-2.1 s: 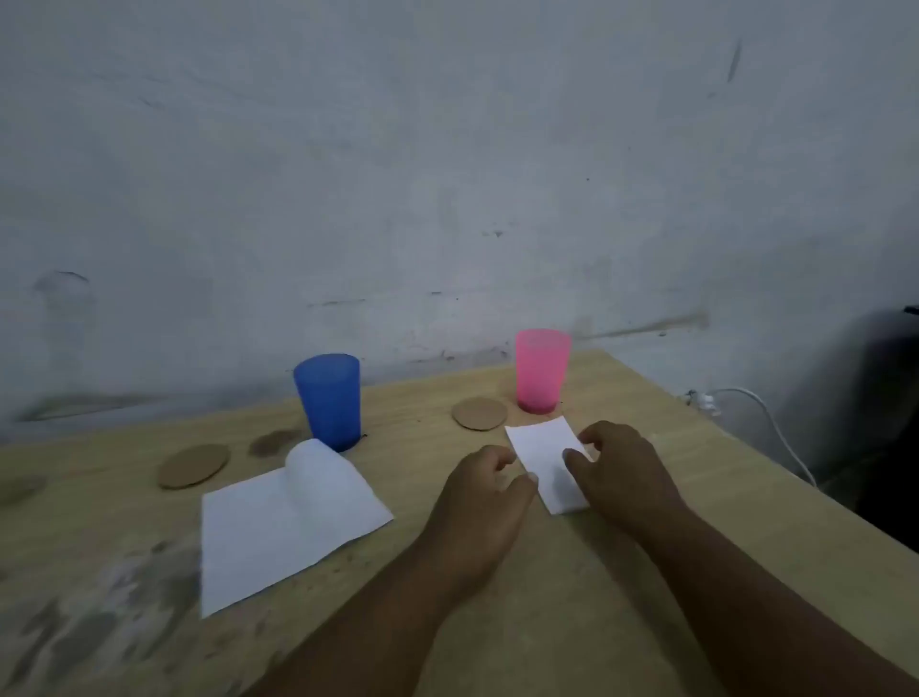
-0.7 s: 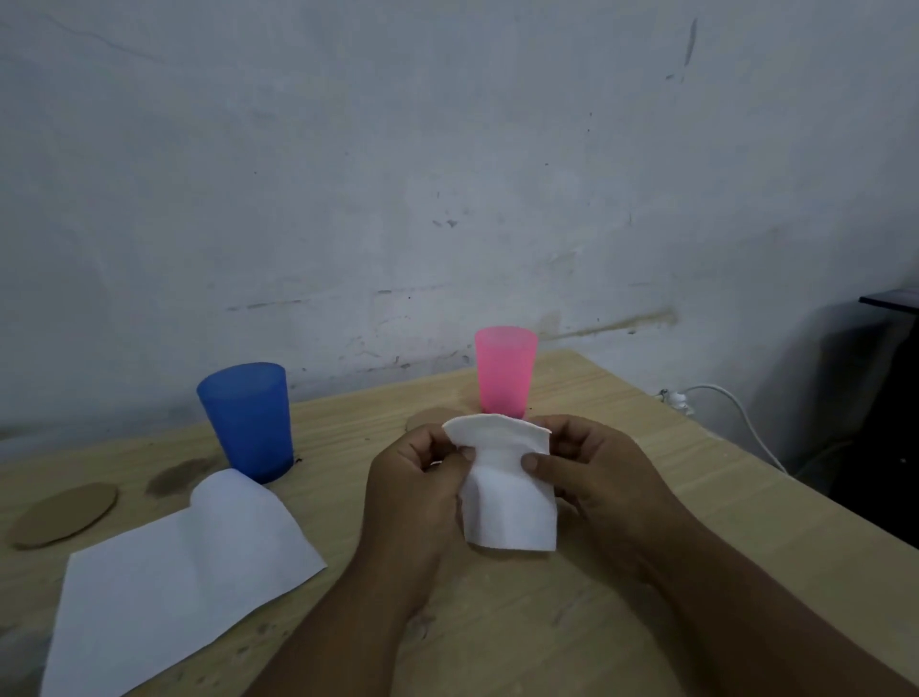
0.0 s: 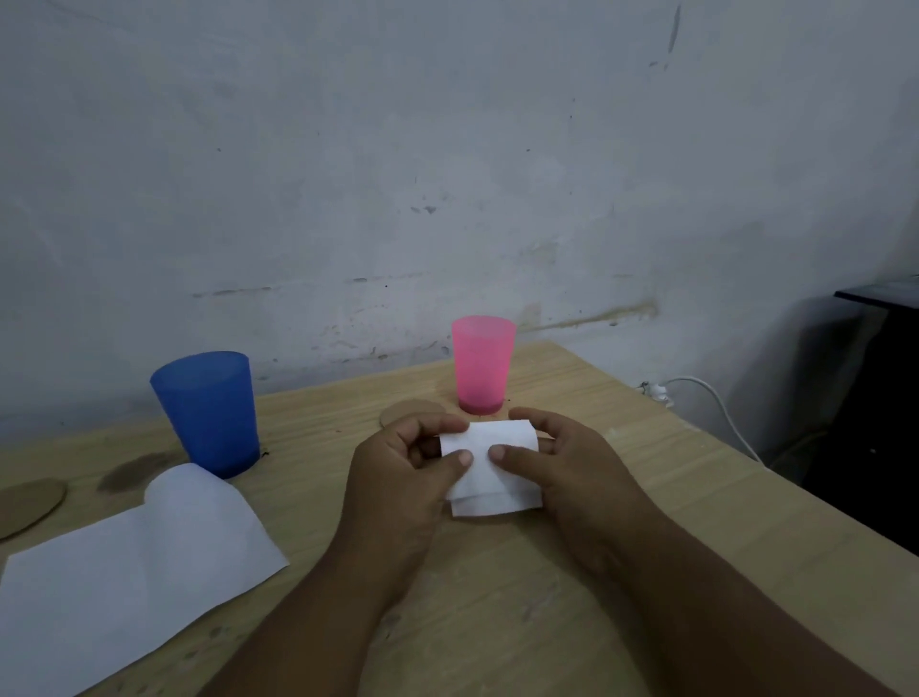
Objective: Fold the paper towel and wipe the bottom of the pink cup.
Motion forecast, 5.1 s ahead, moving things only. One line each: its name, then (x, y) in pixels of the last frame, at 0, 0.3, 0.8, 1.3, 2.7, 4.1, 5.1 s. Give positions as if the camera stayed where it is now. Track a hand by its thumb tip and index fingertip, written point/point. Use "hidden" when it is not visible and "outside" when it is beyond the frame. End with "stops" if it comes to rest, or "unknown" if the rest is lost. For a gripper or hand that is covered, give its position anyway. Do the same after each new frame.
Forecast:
small folded white paper towel: (491, 467) (510, 457) (494, 429) (567, 378) (537, 389) (523, 394) (528, 396)
pink plastic cup: (482, 364) (482, 364) (482, 364) (482, 364) (500, 338) (511, 328) (495, 326)
left hand: (467, 457)/(467, 423) (492, 430)/(475, 416) (487, 443)/(470, 413) (500, 368)/(422, 331) (522, 354)/(482, 316) (529, 338)/(488, 308) (515, 339)/(472, 304)
right hand: (489, 452)/(498, 416) (506, 447)/(511, 413) (507, 430)/(506, 430) (594, 385)/(583, 368) (540, 362)/(519, 374) (530, 380)/(511, 356) (537, 403)/(518, 386)

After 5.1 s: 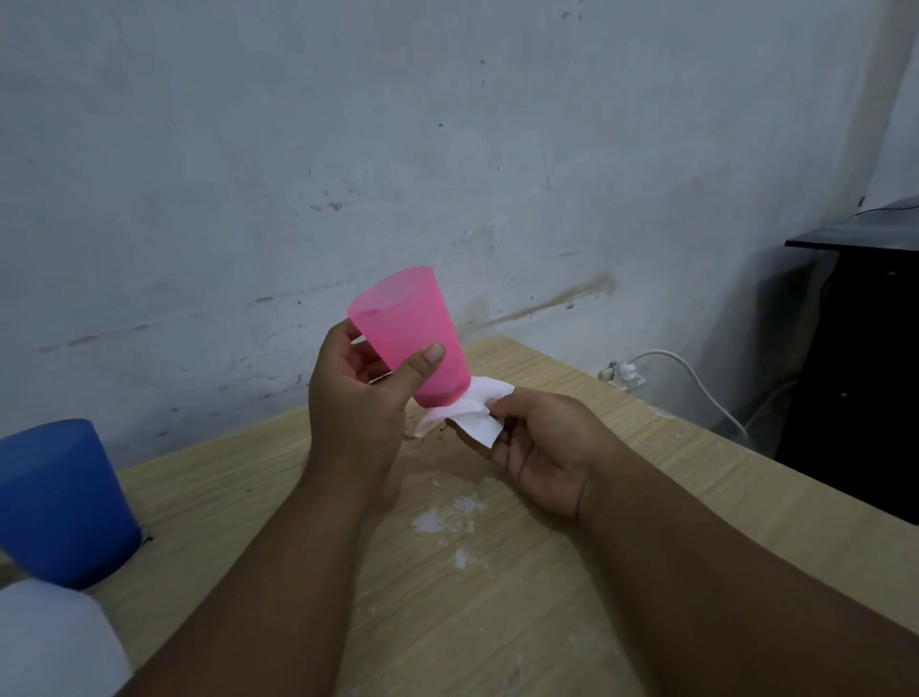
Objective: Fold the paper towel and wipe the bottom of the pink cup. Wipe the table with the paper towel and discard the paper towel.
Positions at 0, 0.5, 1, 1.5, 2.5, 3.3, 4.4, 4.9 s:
small folded white paper towel: (471, 410) (453, 420) (461, 412) (455, 411) (448, 417) (485, 404) (462, 394) (472, 395)
pink plastic cup: (412, 335) (414, 335) (413, 339) (411, 334) (433, 328) (394, 341) (311, 444) (320, 452)
left hand: (435, 348)/(384, 311) (439, 350)/(387, 314) (441, 354)/(383, 320) (439, 343)/(382, 320) (443, 339)/(418, 317) (413, 352)/(383, 326) (352, 451)/(278, 413) (359, 467)/(289, 421)
right hand: (483, 417)/(458, 400) (467, 411)/(437, 392) (479, 401)/(452, 395) (454, 392)/(448, 400) (447, 401)/(428, 394) (487, 393)/(479, 393) (480, 399)/(465, 387) (487, 399)/(472, 394)

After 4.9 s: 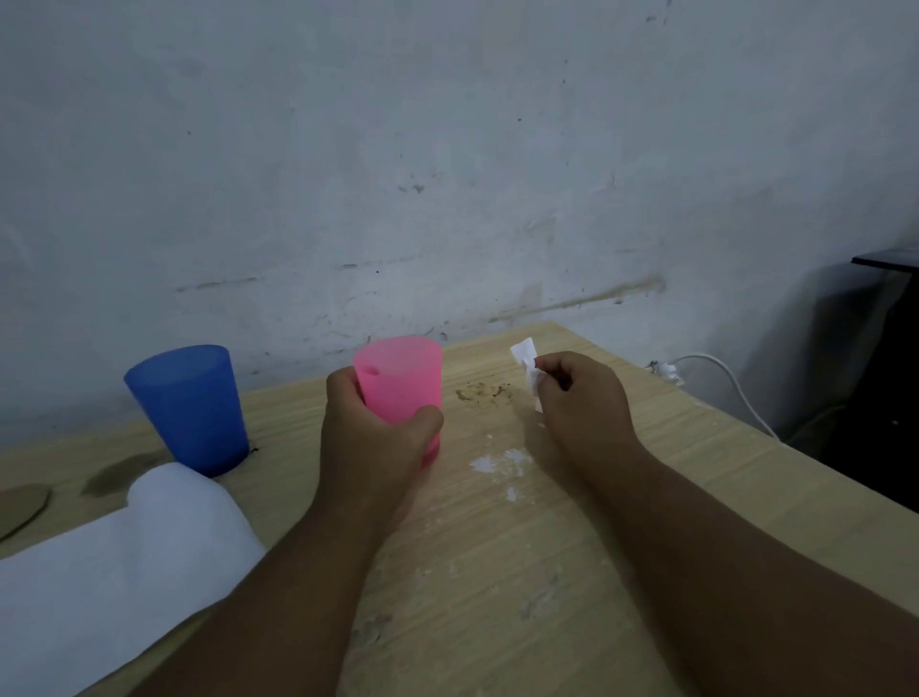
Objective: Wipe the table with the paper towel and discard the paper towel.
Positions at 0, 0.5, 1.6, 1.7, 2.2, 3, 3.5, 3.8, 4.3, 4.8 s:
small folded white paper towel: (528, 365) (542, 344) (469, 376) (481, 374) (471, 374) (523, 391) (519, 380) (509, 380) (486, 373) (491, 374)
left hand: (433, 410)/(380, 365) (560, 465)/(555, 426) (556, 514)/(515, 496) (561, 498)/(523, 440) (557, 490)/(527, 419) (556, 488)/(533, 438) (556, 490)/(533, 443) (556, 492)/(532, 440) (557, 490)/(532, 428) (555, 491)/(530, 442)
right hand: (541, 370)/(528, 364) (555, 347)/(545, 344) (495, 382)/(476, 383) (501, 378)/(492, 376) (501, 377)/(491, 377) (527, 382)/(514, 387) (527, 369)/(515, 365) (527, 377)/(514, 385) (505, 383)/(497, 387) (514, 381)/(503, 387)

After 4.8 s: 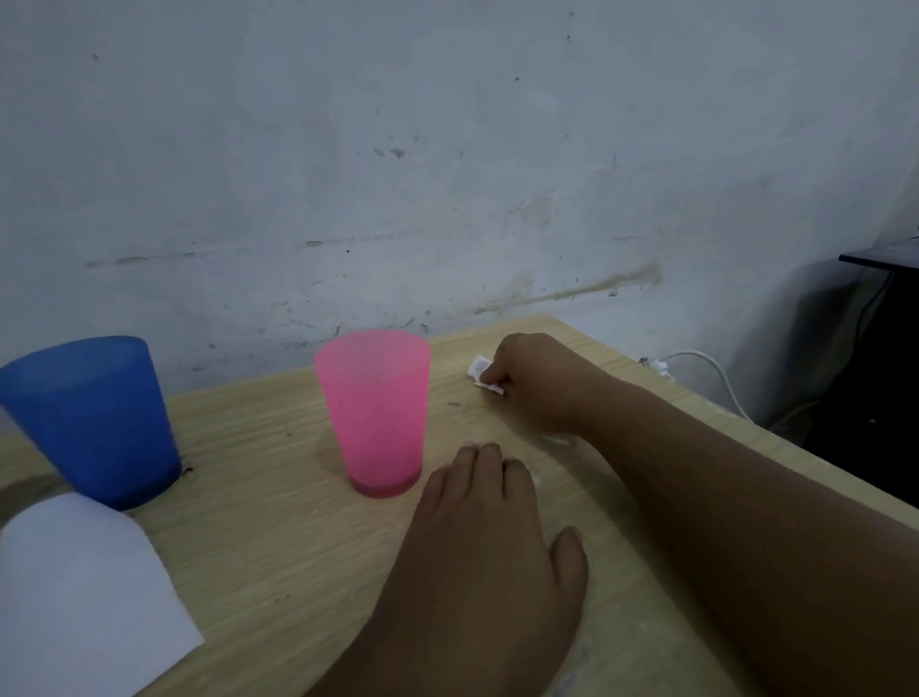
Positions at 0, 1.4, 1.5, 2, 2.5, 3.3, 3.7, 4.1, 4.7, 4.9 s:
small folded white paper towel: (482, 374) (476, 396) (488, 391) (497, 371) (466, 369) (528, 361) (490, 385) (493, 374) (498, 384) (515, 369)
left hand: (572, 528)/(534, 460) (567, 524)/(540, 480) (567, 523)/(542, 471) (567, 525)/(539, 474) (569, 524)/(542, 470) (564, 520)/(536, 476) (567, 523)/(541, 467) (564, 523)/(538, 470) (564, 523)/(534, 476) (564, 523)/(535, 479)
right hand: (509, 382)/(496, 388) (497, 401)/(479, 409) (505, 393)/(481, 398) (524, 383)/(514, 393) (483, 374)/(461, 376) (545, 371)/(532, 377) (513, 390)/(495, 402) (506, 373)/(484, 369) (511, 388)/(510, 405) (522, 366)/(516, 379)

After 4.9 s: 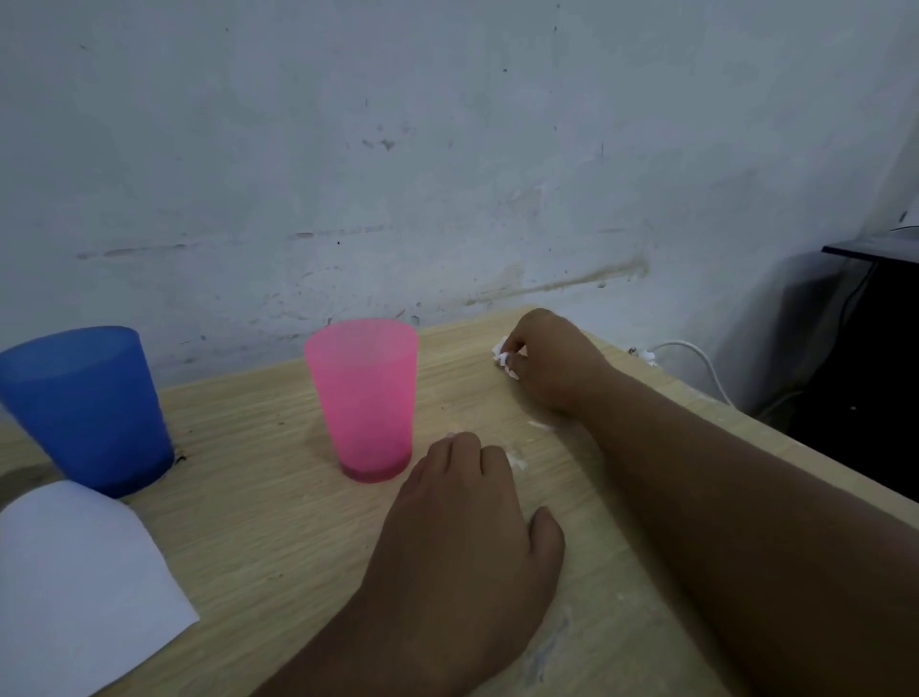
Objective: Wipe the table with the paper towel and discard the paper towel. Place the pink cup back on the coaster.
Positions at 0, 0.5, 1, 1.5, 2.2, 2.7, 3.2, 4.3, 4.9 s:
small folded white paper towel: (504, 358) (501, 365) (483, 367) (481, 364) (448, 400) (534, 440) outside hidden hidden
left hand: (548, 501)/(523, 462) (550, 505)/(524, 466) (555, 504)/(523, 449) (552, 503)/(522, 449) (543, 500)/(509, 476) (550, 498)/(517, 477) outside outside (346, 514)/(309, 463)
right hand: (511, 355)/(506, 368) (507, 360)/(497, 369) (490, 363)/(485, 378) (490, 365)/(475, 364) (458, 407)/(440, 409) (543, 437)/(525, 443) outside outside (379, 488)/(436, 403)

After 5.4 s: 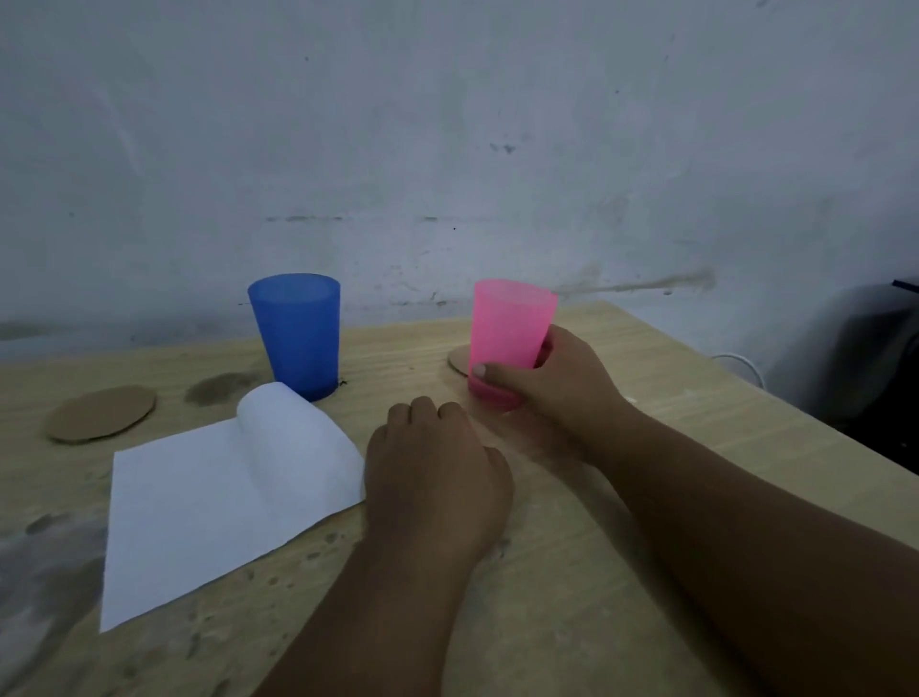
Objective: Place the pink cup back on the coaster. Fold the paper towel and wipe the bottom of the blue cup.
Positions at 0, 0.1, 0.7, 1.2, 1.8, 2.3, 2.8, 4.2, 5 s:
pink plastic cup: (508, 342) (520, 322) (496, 307) (489, 313) stops
blue plastic cup: (299, 335) (299, 335) (299, 335) (299, 335) (299, 335) (305, 333) (233, 288) outside outside
large white paper towel: (223, 497) (223, 497) (223, 497) (223, 497) (223, 497) (223, 497) (223, 497) (193, 507) (303, 430)
left hand: (479, 432)/(459, 438) (483, 433)/(461, 436) (482, 429)/(448, 395) (485, 433)/(442, 384) (241, 413)/(252, 389) (129, 431)/(109, 392) (160, 410)/(93, 354) (14, 443)/outside (254, 436)/(256, 410)
right hand: (473, 368)/(505, 332) (487, 349)/(522, 319) (466, 332)/(505, 305) (459, 338)/(542, 282) (413, 353)/(426, 349) (251, 354)/(320, 318) (175, 301)/(240, 270) (283, 446)/(284, 414) (344, 386)/(344, 340)

